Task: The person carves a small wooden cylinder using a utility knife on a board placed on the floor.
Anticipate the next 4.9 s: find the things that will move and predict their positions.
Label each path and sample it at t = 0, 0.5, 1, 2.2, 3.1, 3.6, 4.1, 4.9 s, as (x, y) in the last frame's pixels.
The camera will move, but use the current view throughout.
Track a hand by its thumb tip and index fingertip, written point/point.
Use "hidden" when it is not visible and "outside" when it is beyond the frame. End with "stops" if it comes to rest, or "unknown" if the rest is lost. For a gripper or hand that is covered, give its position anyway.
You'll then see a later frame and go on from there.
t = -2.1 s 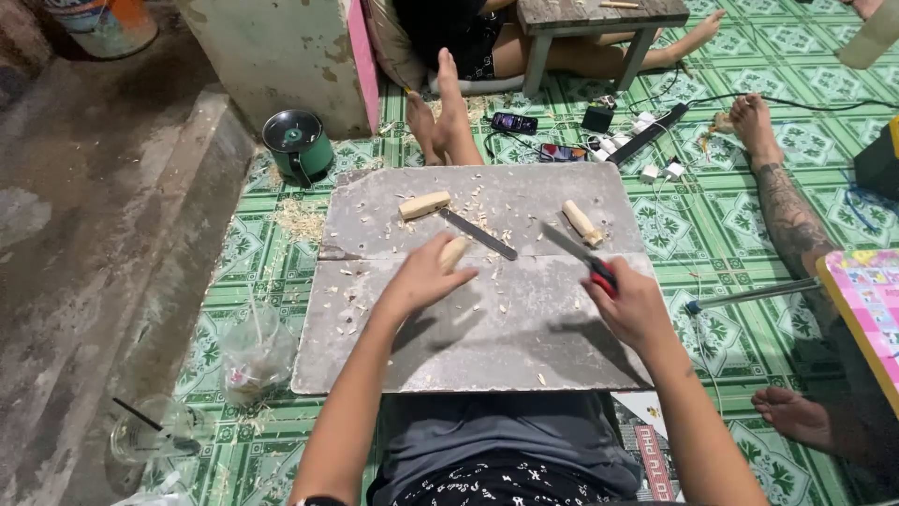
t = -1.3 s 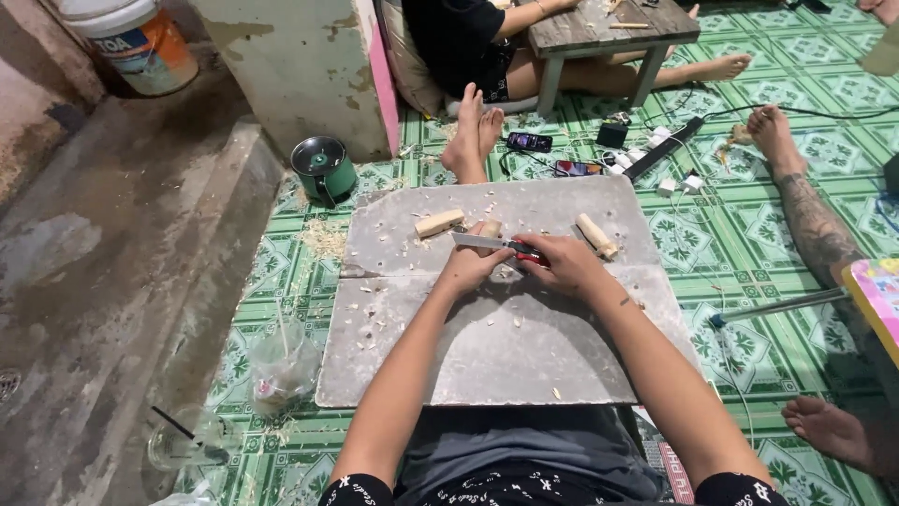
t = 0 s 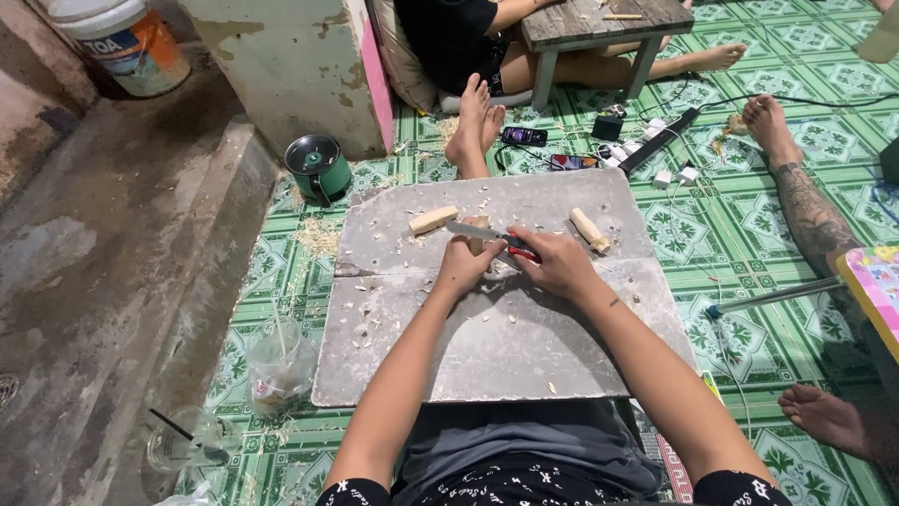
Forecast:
left hand: (507, 238)/(487, 238) (514, 242)/(492, 230) (507, 235)/(483, 240) (514, 241)/(501, 233) (513, 240)/(493, 260) (510, 240)/(491, 248) (516, 238)/(498, 259) (506, 239)/(488, 249)

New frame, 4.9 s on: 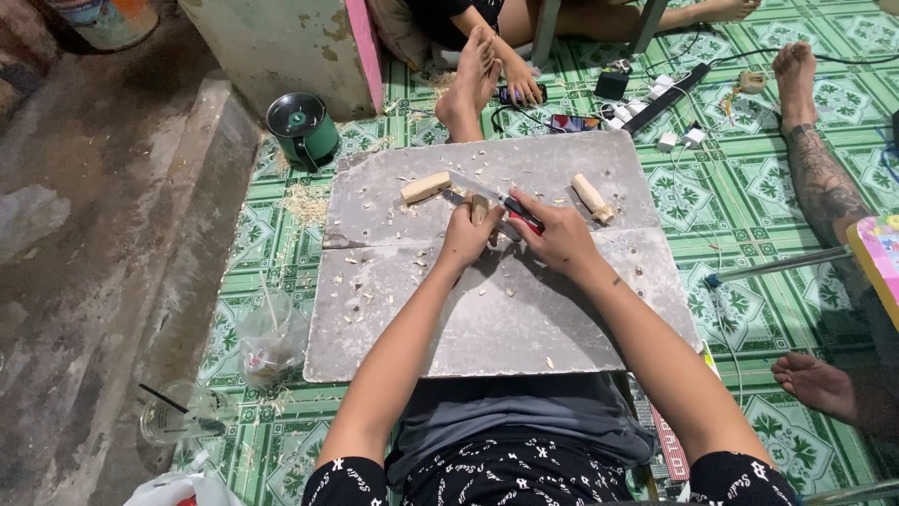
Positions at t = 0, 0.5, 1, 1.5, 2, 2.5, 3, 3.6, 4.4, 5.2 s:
left hand: (502, 206)/(483, 217) (510, 211)/(493, 226) (507, 207)/(488, 230) (514, 205)/(496, 232) (504, 202)/(489, 223) (513, 201)/(494, 224) (507, 202)/(485, 223) (507, 217)/(495, 226) (510, 202)/(483, 223) (511, 211)/(488, 233)

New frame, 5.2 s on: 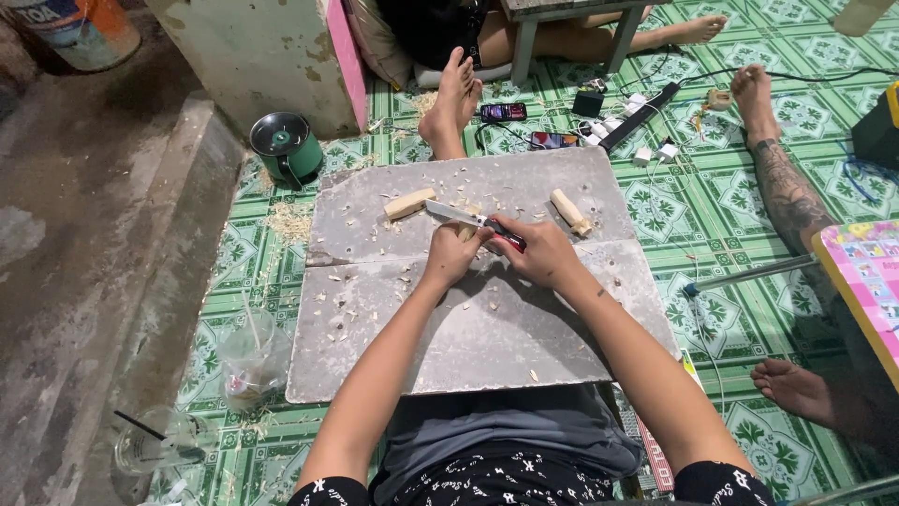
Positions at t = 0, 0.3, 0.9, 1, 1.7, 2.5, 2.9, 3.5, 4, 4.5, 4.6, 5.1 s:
left hand: (494, 226)/(472, 248) (492, 221)/(465, 242) (496, 233)/(480, 242) (497, 229)/(481, 237) (490, 228)/(469, 243) (500, 233)/(476, 232) (495, 224)/(468, 244) (494, 232)/(479, 232) (490, 227)/(478, 239) (484, 225)/(465, 234) (490, 226)/(469, 243) (485, 230)/(469, 213)

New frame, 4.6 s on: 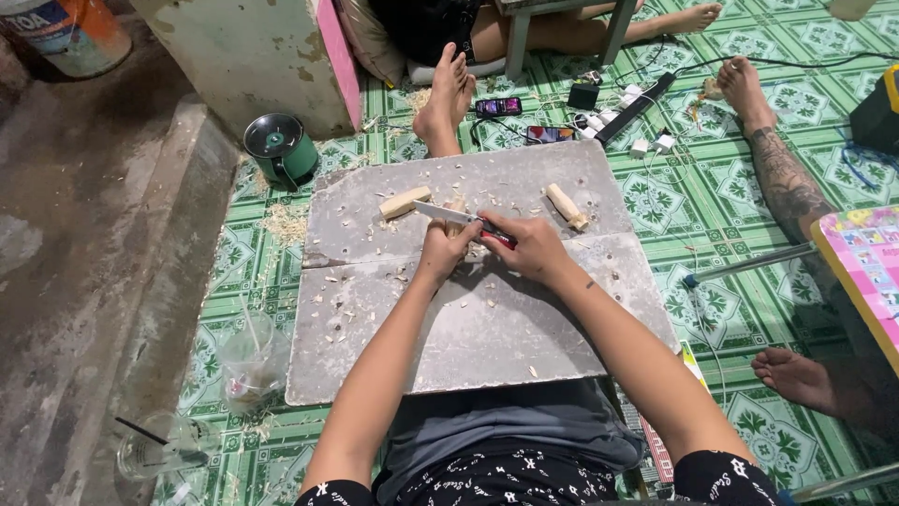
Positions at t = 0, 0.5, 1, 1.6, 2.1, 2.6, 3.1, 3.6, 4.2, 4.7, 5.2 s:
red and black utility knife: (476, 222) (477, 224) (493, 198) (516, 192) (490, 216) (480, 227) (480, 225) (477, 224) (484, 220) (482, 229) (486, 211)
small wooden cylinder: (455, 219) (457, 221) (457, 221) (480, 229) (467, 231) (462, 216) (462, 214) (460, 213) (460, 217) (467, 216) (470, 218)
left hand: (486, 221)/(466, 238) (481, 225)/(465, 208) (484, 216)/(465, 234) (495, 241)/(486, 213) (453, 204)/(465, 195) (488, 237)/(479, 197) (489, 234)/(472, 222) (488, 230)/(470, 219) (494, 235)/(472, 244) (497, 232)/(479, 226) (488, 216)/(473, 229)
right hand: (485, 240)/(479, 212) (486, 243)/(478, 215) (496, 220)/(500, 193) (498, 218)/(507, 207) (490, 227)/(494, 219) (491, 242)/(491, 225) (491, 241)/(493, 220) (490, 242)/(492, 219) (495, 235)/(499, 217) (495, 245)/(496, 224) (497, 232)/(503, 214)

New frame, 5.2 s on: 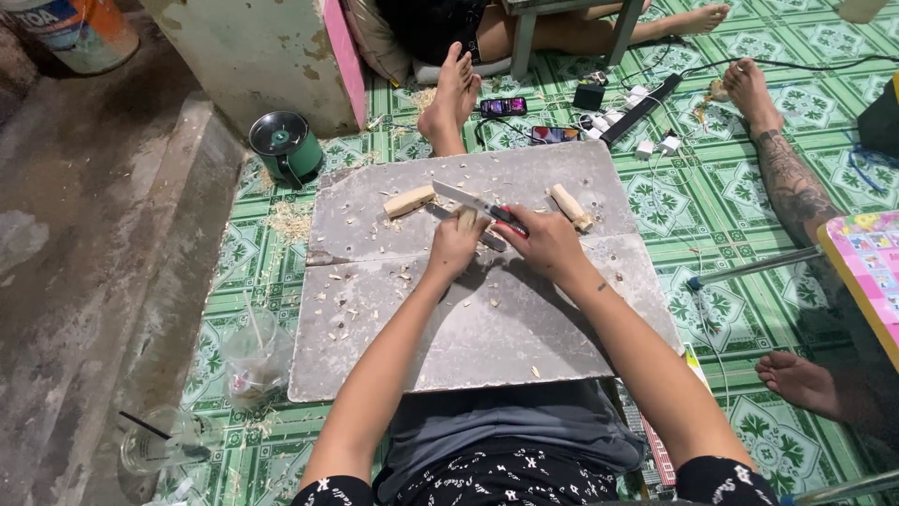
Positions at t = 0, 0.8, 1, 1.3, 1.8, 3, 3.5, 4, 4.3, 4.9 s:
red and black utility knife: (490, 209) (484, 221) (484, 216) (488, 215) (486, 219) (534, 153) (510, 175) (498, 189) (496, 188) (513, 173)
small wooden cylinder: (473, 216) (470, 214) (472, 213) (469, 215) (474, 213) (458, 169) (463, 170) (455, 163) (452, 158) (475, 344)
left hand: (492, 215)/(476, 228) (493, 226)/(483, 222) (491, 224)/(478, 241) (494, 228)/(471, 245) (496, 223)/(478, 237) (472, 170)/(458, 157) (481, 166)/(478, 159) (484, 159)/(469, 168) (484, 164)/(470, 165) (500, 356)/(501, 341)
right hand: (501, 230)/(507, 212) (496, 238)/(501, 220) (497, 236)/(504, 220) (502, 235)/(506, 218) (500, 237)/(503, 218) (529, 174)/(526, 155) (516, 188)/(502, 180) (507, 197)/(493, 201) (505, 194)/(494, 200) (517, 179)/(506, 184)

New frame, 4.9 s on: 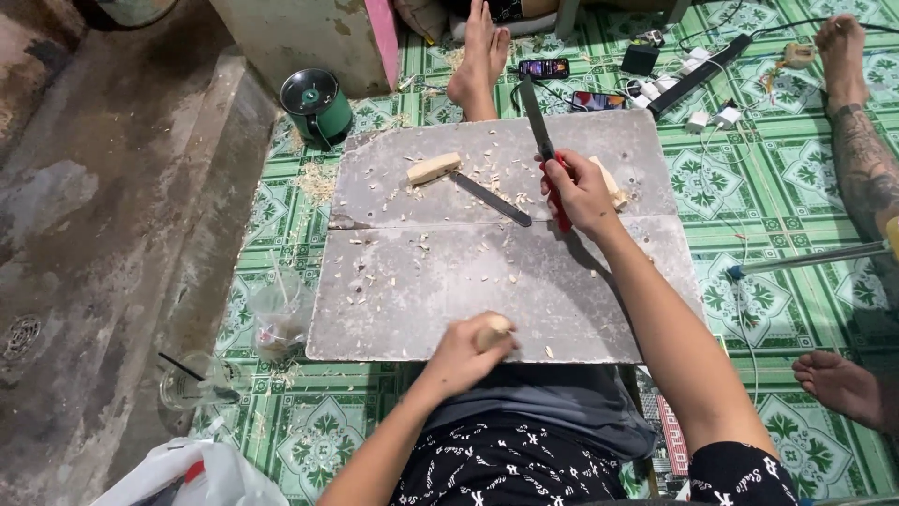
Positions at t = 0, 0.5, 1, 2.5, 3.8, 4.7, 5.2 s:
red and black utility knife: (546, 152) (548, 154) (541, 156) (514, 186) (507, 188) (513, 178) (506, 188)
small wooden cylinder: (490, 335) (319, 259) (327, 207) (490, 185) (491, 187) (474, 185) (491, 186)
left hand: (516, 349)/(518, 333) (358, 253)/(341, 234) (357, 205)/(344, 193) (521, 186)/(506, 187) (523, 200)/(509, 196) (514, 185)/(490, 193) (529, 191)/(507, 172)
right hand: (549, 160)/(537, 164) (557, 153)/(538, 162) (559, 152)/(533, 165) (520, 200)/(509, 167) (517, 209)/(509, 172) (518, 198)/(519, 168) (516, 205)/(510, 175)

